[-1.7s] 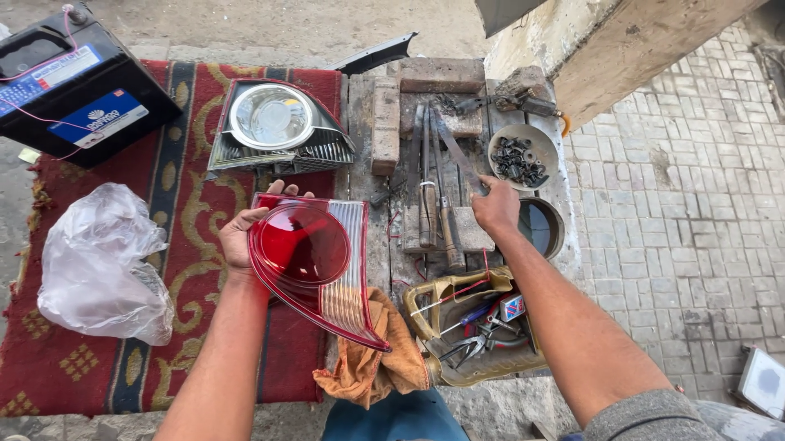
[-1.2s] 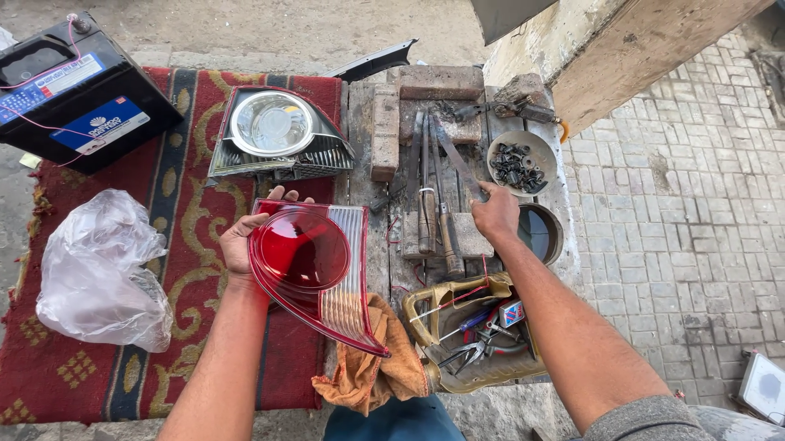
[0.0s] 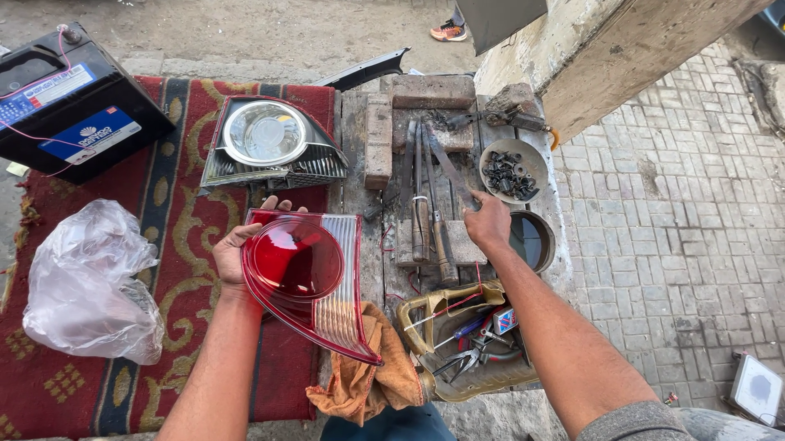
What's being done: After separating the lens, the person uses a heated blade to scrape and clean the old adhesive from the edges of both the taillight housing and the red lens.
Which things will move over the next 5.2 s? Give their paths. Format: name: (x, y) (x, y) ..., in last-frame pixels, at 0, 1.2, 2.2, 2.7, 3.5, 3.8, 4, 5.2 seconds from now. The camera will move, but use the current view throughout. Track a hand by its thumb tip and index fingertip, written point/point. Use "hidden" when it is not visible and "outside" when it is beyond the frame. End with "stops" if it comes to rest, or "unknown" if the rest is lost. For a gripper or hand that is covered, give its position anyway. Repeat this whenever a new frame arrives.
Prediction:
red and clear taillight lens: (308, 272) (309, 262) (299, 261) (319, 255) stops
long flat metal blade: (451, 173) (454, 152) (307, 268) (326, 256) (322, 261) stops
left hand: (259, 230)/(274, 198) (262, 215)/(273, 190) (252, 218)/(250, 192) (279, 209)/(267, 179) (281, 206)/(263, 176) stops
right hand: (464, 211)/(468, 194) (474, 199)/(482, 178) (388, 315)/(363, 283) (405, 315)/(379, 284) (409, 317)/(374, 288) (415, 317)/(373, 286) (416, 318)/(372, 287) (409, 317)/(373, 286)

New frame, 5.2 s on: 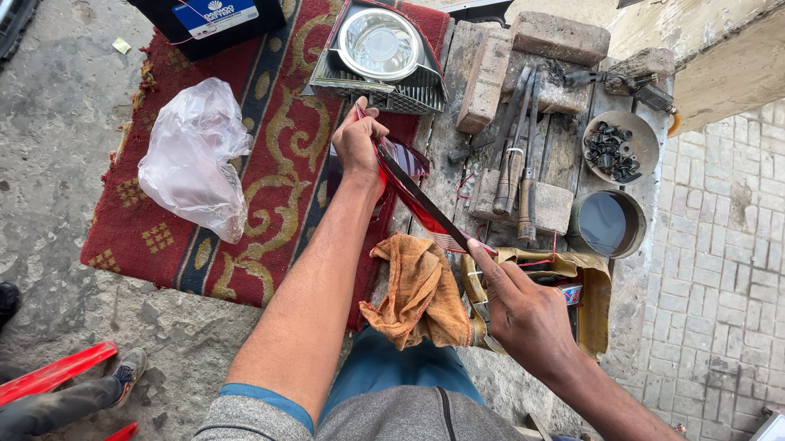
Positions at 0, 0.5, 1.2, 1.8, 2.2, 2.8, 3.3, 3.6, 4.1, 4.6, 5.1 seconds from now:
red and clear taillight lens: (412, 194) (413, 193) (402, 198) (413, 219) (419, 237) (425, 177) (405, 201) (407, 205) (391, 216) (395, 218) (403, 219)
long flat metal blade: (426, 201) (425, 201) (557, 123) (553, 130) (553, 153) (553, 153) (553, 153) (553, 153) (553, 153) (551, 141) (570, 121)
left hand: (384, 134)/(367, 99) (384, 134)/(367, 98) (366, 147)/(371, 114) (387, 156)/(414, 123) (440, 166)/(485, 147) (305, 166)/(351, 151) (301, 131)/(346, 132) (308, 136)/(350, 139) (316, 142)/(344, 140) (305, 134)/(347, 150) (314, 136)/(353, 153)
right hand: (500, 284)/(475, 242) (498, 283)/(475, 243) (572, 178)/(567, 154) (541, 175)/(551, 161) (484, 187)/(471, 213) (491, 219)/(472, 220) (430, 274)/(432, 265) (429, 286)/(432, 272) (551, 192)/(561, 186) (549, 193)/(560, 179) (580, 167)/(582, 161)

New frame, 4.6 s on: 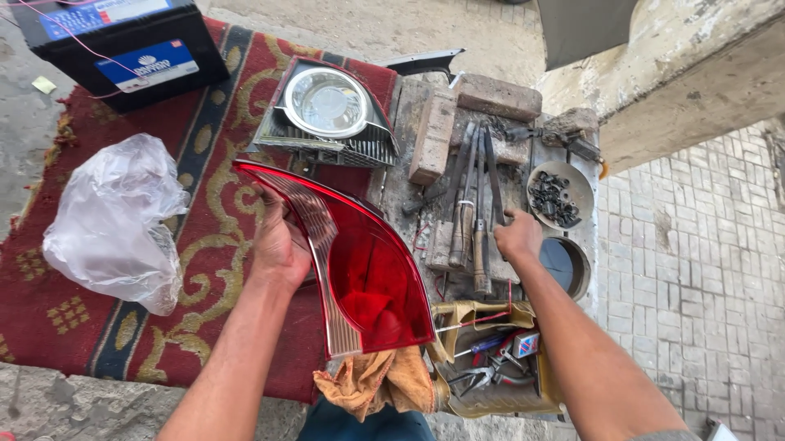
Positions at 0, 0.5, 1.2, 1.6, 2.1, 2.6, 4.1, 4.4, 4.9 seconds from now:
red and clear taillight lens: (351, 262) (359, 262) (359, 259) (357, 258) (344, 253) (354, 256) (359, 255) (365, 254) (382, 250)
long flat metal blade: (494, 181) (509, 165) (510, 173) (506, 176) (504, 174) (506, 171) (504, 167) (519, 176) (360, 170)
left hand: (257, 183)/(300, 196) (266, 183)/(307, 198) (265, 183)/(304, 196) (258, 186)/(300, 194) (248, 184)/(291, 194) (255, 182)/(297, 192) (254, 185)/(299, 197) (272, 188)/(315, 200) (292, 180)/(334, 194)
right hand: (497, 228)/(505, 214) (522, 204)/(523, 198) (514, 214)/(525, 201) (510, 217)/(520, 203) (506, 211)/(517, 198) (509, 209)/(521, 196) (517, 206)/(521, 191) (529, 199)/(532, 187) (459, 218)/(441, 185)

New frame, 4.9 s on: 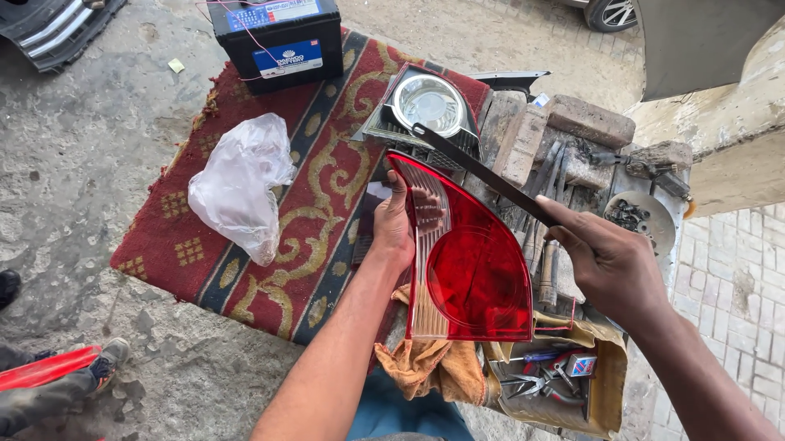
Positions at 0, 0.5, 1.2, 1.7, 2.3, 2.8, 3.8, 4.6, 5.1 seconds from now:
red and clear taillight lens: (464, 255) (458, 256) (455, 256) (454, 253) (449, 253) (442, 256) (440, 253) (439, 264) (438, 257)
long flat metal blade: (483, 174) (462, 177) (462, 175) (461, 173) (461, 172) (466, 173) (471, 178) (591, 185) (585, 195)
left hand: (394, 176)/(424, 195) (394, 177)/(426, 199) (395, 177)/(426, 199) (395, 176)/(423, 197) (394, 175)/(421, 196) (395, 175)/(420, 199) (396, 174)/(420, 198) (376, 177)/(405, 204) (376, 169)/(405, 195)
right hand: (555, 236)/(543, 201) (571, 224)/(521, 196) (578, 221)/(520, 192) (577, 222)/(518, 191) (581, 230)/(517, 191) (590, 223)/(523, 191) (584, 228)/(528, 201) (596, 238)/(599, 214) (585, 236)/(594, 217)

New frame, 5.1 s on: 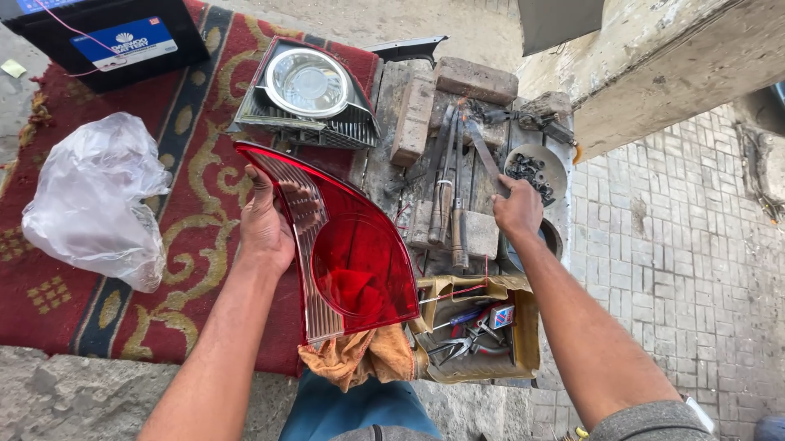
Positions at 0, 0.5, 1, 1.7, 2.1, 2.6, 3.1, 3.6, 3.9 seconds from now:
long flat metal blade: (486, 158) (485, 157) (485, 157) (485, 157) (485, 157) (485, 156) (485, 157) (489, 153) (495, 131)
right hand: (491, 197)/(497, 178) (492, 201)/(496, 182) (495, 200)/(499, 180) (494, 200)/(498, 181) (494, 201)/(497, 182) (495, 201)/(499, 181) (495, 201)/(499, 181) (504, 196)/(503, 179) (513, 180)/(513, 167)

